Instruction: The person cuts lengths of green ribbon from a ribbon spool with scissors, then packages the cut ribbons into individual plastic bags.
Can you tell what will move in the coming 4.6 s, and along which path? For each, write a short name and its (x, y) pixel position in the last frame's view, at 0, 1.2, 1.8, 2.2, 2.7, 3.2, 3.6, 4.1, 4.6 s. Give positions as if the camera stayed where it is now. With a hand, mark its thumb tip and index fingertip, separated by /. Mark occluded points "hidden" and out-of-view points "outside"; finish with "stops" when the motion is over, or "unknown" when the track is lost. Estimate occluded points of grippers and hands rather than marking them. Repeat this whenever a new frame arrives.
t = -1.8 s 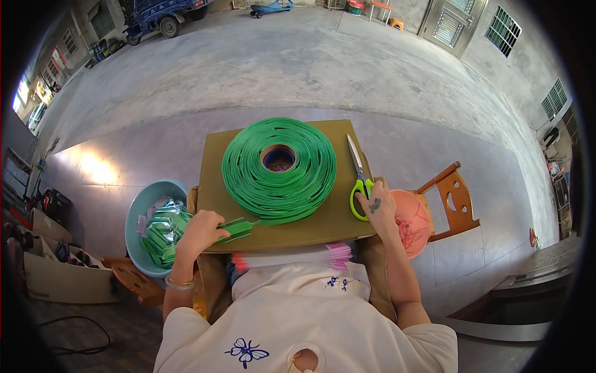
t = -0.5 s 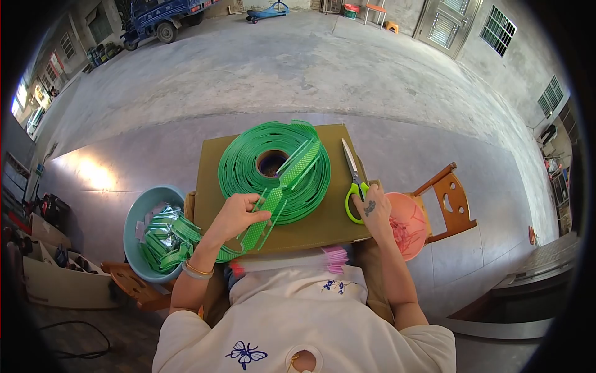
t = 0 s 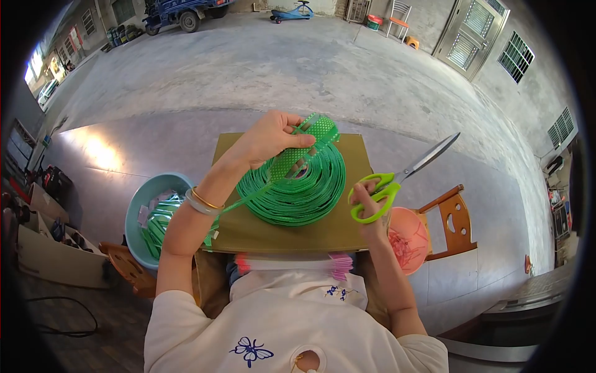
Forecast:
scissors with lime-green handles: (396, 181) (320, 212) (315, 202) (315, 200) (315, 200) (375, 164) (362, 188) stops
length of green dotted ribbon: (284, 163) (243, 158) (257, 164) (260, 164) (262, 164) (265, 161) (280, 166) (275, 156) (255, 129)
left hand: (315, 139)/(317, 135) (267, 132)/(268, 137) (282, 154)/(276, 160) (283, 155)/(275, 163) (283, 156)/(276, 164) (285, 160)/(281, 166) (295, 165)/(286, 169) (284, 156)/(272, 157) (278, 128)/(271, 122)
right hand: (355, 188)/(367, 188) (334, 228)/(316, 240) (330, 219)/(310, 233) (332, 219)/(309, 229) (323, 218)/(316, 233) (370, 185)/(374, 185) (354, 175)/(380, 112) (261, 212)/(243, 204) (196, 209)/(173, 218)

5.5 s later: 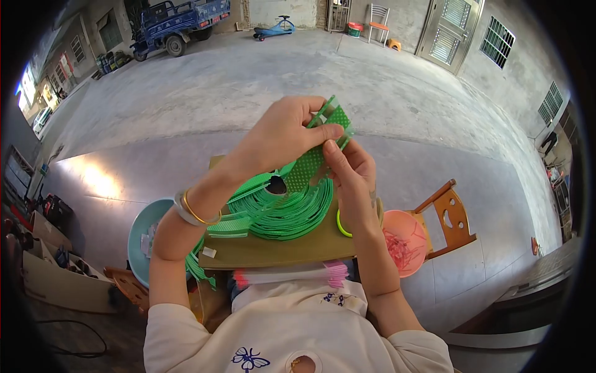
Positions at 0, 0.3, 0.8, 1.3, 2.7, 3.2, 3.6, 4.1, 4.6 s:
length of green dotted ribbon: (315, 154) (338, 156) (326, 180) (307, 192) (320, 167) (338, 159) (381, 167) (313, 174) (314, 173)
left hand: (333, 128)/(332, 118) (331, 169)/(331, 142) (316, 201)/(320, 197) (327, 186)/(336, 175) (315, 166)/(319, 157) (320, 159)/(323, 147) (266, 228)/(273, 226) (331, 146)/(332, 142) (318, 138)/(321, 136)
right hand: (330, 142)/(316, 139) (348, 151)/(340, 154) (370, 151)/(361, 154) (328, 166)/(303, 171) (365, 135)/(328, 128) (347, 135)/(336, 137) (406, 140)/(400, 136) (361, 146)/(310, 136) (317, 151)/(304, 154)

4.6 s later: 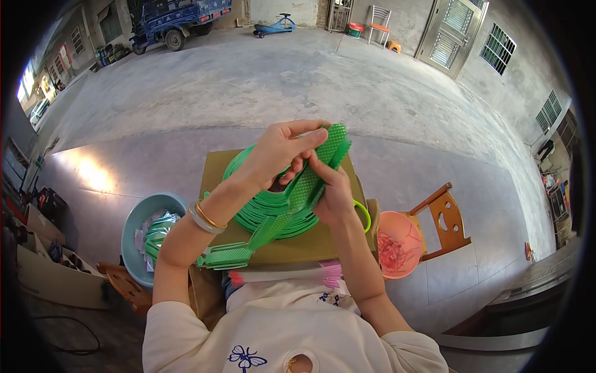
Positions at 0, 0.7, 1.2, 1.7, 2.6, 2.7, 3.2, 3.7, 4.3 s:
length of green dotted ribbon: (315, 173) (367, 173) (306, 199) (304, 212) (280, 196) (283, 197) (290, 214) (312, 186) (321, 176)
left hand: (320, 137)/(323, 135) (278, 237)/(286, 228) (306, 166)/(309, 159) (297, 184)/(293, 176) (287, 186)/(288, 169) (281, 189)/(289, 163) (288, 182)/(302, 151) (282, 219)/(303, 213) (294, 201)/(292, 202)
right hand: (319, 150)/(306, 152) (373, 154)/(367, 152) (340, 169)/(289, 169) (293, 226)/(278, 220) (285, 212)/(293, 180) (278, 216)/(290, 182) (288, 217)/(280, 219) (322, 172)/(297, 172) (325, 170)/(303, 166)

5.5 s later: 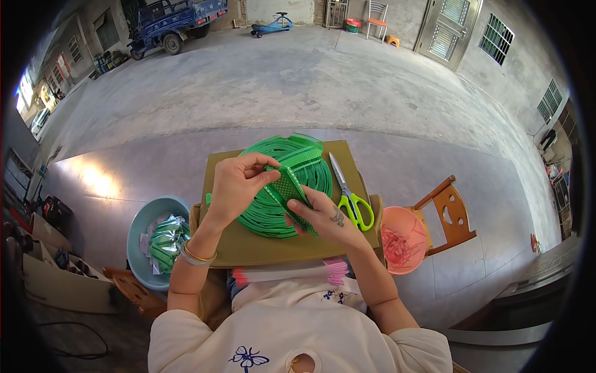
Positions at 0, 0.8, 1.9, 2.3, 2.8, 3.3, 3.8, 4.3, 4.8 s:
length of green dotted ribbon: (290, 193) (320, 168) (319, 173) (332, 169) (288, 194) (291, 199) (297, 197) (297, 190) (291, 196)
clear plastic bag with white header: hidden (296, 268) (294, 174) (291, 167) (261, 160) (267, 158) (271, 163) (277, 155) (270, 157)
left hand: (273, 176)/(275, 163) (295, 272)/(293, 269) (281, 195)/(288, 172) (275, 186)/(284, 168) (263, 166)/(259, 147) (270, 183)/(289, 159) (269, 191)/(292, 179) (280, 185)/(308, 173) (274, 187)/(293, 172)
right hand: (291, 202)/(288, 209) (320, 177)/(313, 187) (320, 173)/(306, 175) (330, 168)/(315, 173) (292, 203)/(289, 218) (291, 201)/(287, 214) (295, 195)/(289, 210) (299, 195)/(298, 211) (293, 202)/(291, 217)

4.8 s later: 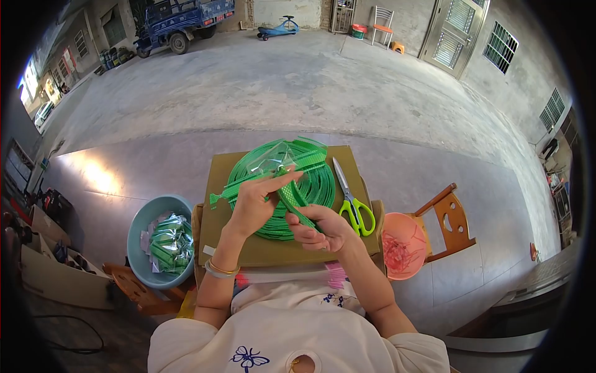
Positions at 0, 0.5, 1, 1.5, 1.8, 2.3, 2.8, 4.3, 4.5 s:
length of green dotted ribbon: (295, 199) (292, 203) (299, 197) (296, 203) (296, 204) (298, 204) (302, 197) (285, 184) (275, 182)
clear plastic bag with white header: (277, 159) (281, 168) (279, 161) (274, 158) (272, 160) (281, 162) (288, 160) (277, 168) (261, 173)
left hand: (279, 190)/(299, 175) (273, 203)/(296, 196) (275, 198)/(301, 180) (272, 186)/(281, 171) (272, 183)/(280, 175) (281, 201)/(298, 182) (280, 192)/(294, 179) (276, 202)/(292, 190) (272, 198)/(283, 184)
right hand: (297, 205)/(295, 219) (288, 205)/(287, 225) (295, 198)/(291, 217) (289, 204)/(287, 225) (289, 206)/(286, 227) (293, 200)/(287, 220) (299, 198)/(295, 217) (302, 194)/(292, 204) (298, 196)/(293, 189)

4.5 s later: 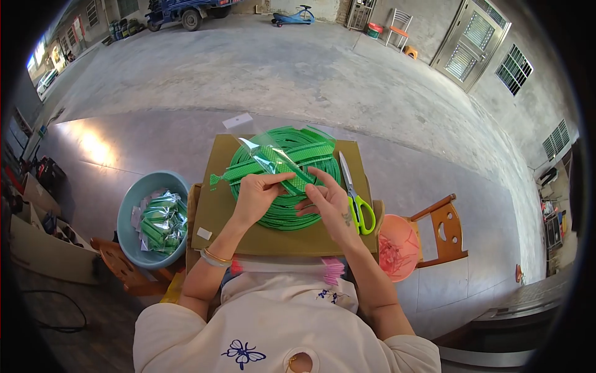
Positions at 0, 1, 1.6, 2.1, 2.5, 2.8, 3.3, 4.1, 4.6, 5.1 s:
length of green dotted ribbon: (284, 170) (283, 169) (283, 192) (304, 186) (319, 180) (309, 179) (298, 180) stops
clear plastic bag with white header: (270, 159) (277, 166) (282, 187) (304, 183) (320, 177) (310, 177) (299, 177) stops
thin pink adhesive backing strip: hidden hidden hidden hidden hidden hidden (301, 222) (402, 203) (386, 248) hidden
left hand: (278, 185)/(291, 172) (292, 202)/(280, 166) (278, 184)/(251, 137) (297, 208)/(290, 179) (311, 216)/(313, 215) (308, 210)/(312, 215) (300, 202)/(304, 209) (299, 204)/(301, 208) stops
right hand: (308, 187)/(302, 179) (291, 213)/(297, 174) (307, 177)/(307, 176) (321, 139)/(311, 149) (337, 134)/(329, 142) (331, 136)/(332, 138) (307, 226)/(312, 218) (399, 211)/(402, 214) (380, 259)/(381, 258) (420, 227)/(414, 227)

